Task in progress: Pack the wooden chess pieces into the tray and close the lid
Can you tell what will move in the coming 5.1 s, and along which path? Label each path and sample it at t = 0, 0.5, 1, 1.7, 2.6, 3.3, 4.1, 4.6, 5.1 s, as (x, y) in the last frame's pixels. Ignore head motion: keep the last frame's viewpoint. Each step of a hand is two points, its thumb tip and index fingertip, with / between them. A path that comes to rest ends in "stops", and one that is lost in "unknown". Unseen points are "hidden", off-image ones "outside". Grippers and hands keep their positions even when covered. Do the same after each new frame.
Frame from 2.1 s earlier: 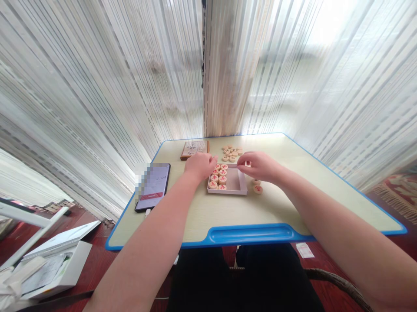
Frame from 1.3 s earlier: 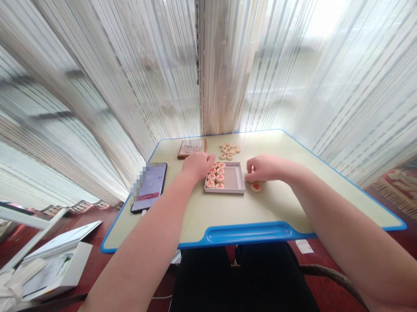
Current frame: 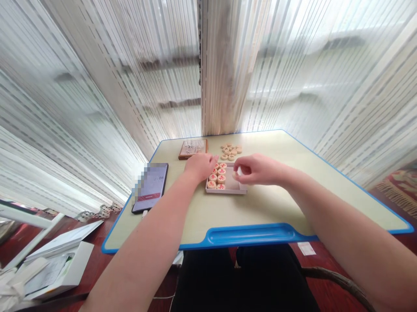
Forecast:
round wooden chess piece with red character: (236, 176) (229, 182) (231, 184) (233, 179) (221, 183) (224, 191) stops
right hand: (239, 178)/(238, 176) (231, 182)/(225, 184) (232, 183)/(234, 183) (235, 180)/(236, 178) (226, 186)/(221, 181) (230, 177)/(223, 176) (233, 159)/(229, 154) (234, 158)/(230, 157) (240, 162)/(241, 162)

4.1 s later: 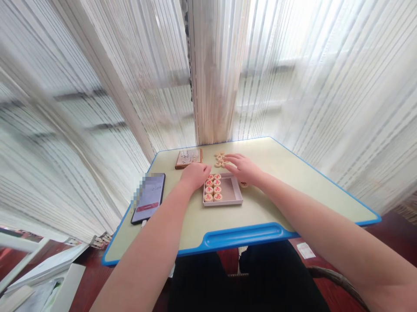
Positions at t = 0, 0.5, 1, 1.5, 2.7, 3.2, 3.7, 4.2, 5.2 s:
right hand: (225, 166)/(221, 162) (226, 165)/(223, 164) (231, 168)/(233, 168) (240, 165)/(236, 164) (239, 174)/(233, 173) (238, 167)/(235, 170) (246, 169)/(243, 167) (245, 166)/(241, 166) (241, 163)/(236, 161)

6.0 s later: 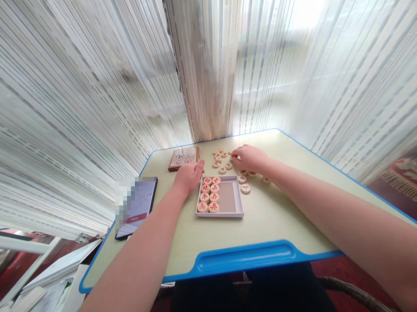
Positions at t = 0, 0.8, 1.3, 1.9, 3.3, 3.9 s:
round wooden chess piece with black character: (231, 154) (234, 158) (237, 162) (238, 166) hidden hidden
right hand: (232, 157)/(234, 159) (233, 155)/(231, 156) (240, 158)/(234, 158) (241, 155)/(242, 157) (221, 152)/(219, 151) (219, 150)/(216, 148)

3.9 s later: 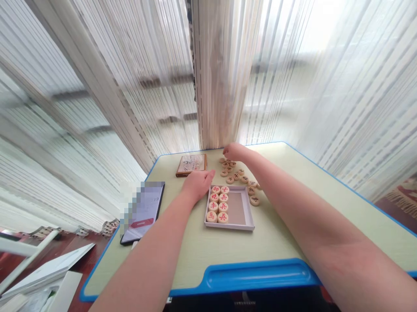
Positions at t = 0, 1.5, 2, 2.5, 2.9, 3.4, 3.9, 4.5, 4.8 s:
round wooden chess piece with black character: hidden hidden hidden hidden hidden (228, 160) (235, 170) (241, 193) (240, 194)
left hand: (214, 170)/(210, 184) (203, 166)/(205, 177) (205, 168)/(205, 179) (205, 168)/(204, 179) (205, 169)/(204, 179) (214, 174)/(212, 181) (215, 182)/(215, 187) stops
right hand: (226, 159)/(223, 156) (220, 185)/(212, 180) (224, 187)/(230, 178) (213, 178)/(217, 180) (220, 165)/(218, 164) (228, 163)/(227, 159) (237, 172)/(232, 172) (241, 187)/(240, 189) (242, 190)/(240, 192)

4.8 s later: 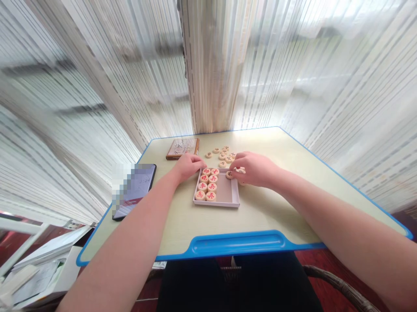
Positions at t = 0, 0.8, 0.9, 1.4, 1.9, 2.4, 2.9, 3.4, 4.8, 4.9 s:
right hand: (232, 171)/(231, 173) (230, 174)/(230, 174) (229, 174)/(231, 174) (229, 170)/(230, 173) (224, 178)/(218, 175) (224, 175)/(217, 172) (221, 179)/(214, 174) (223, 178)/(219, 178) (240, 162)/(236, 161) (240, 161)/(235, 160)

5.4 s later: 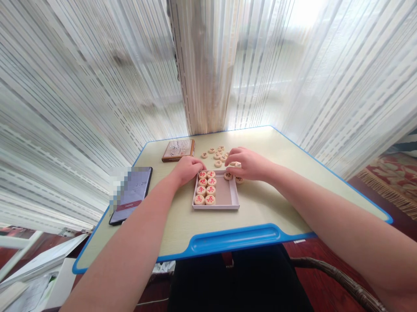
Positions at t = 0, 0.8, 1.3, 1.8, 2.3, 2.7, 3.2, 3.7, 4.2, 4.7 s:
round wooden chess piece with black character: (228, 176) (226, 175) (232, 159) (232, 161) (234, 161) (227, 174) (225, 181) (226, 178) (229, 176) (230, 175)
right hand: (229, 169)/(225, 167) (230, 176)/(223, 178) (235, 159)/(229, 158) (233, 162)/(231, 159) (234, 161)/(233, 157) (229, 179)/(224, 173) (230, 170)/(228, 173) (227, 179)/(223, 177) (230, 178)/(228, 176) (229, 178)/(228, 176)

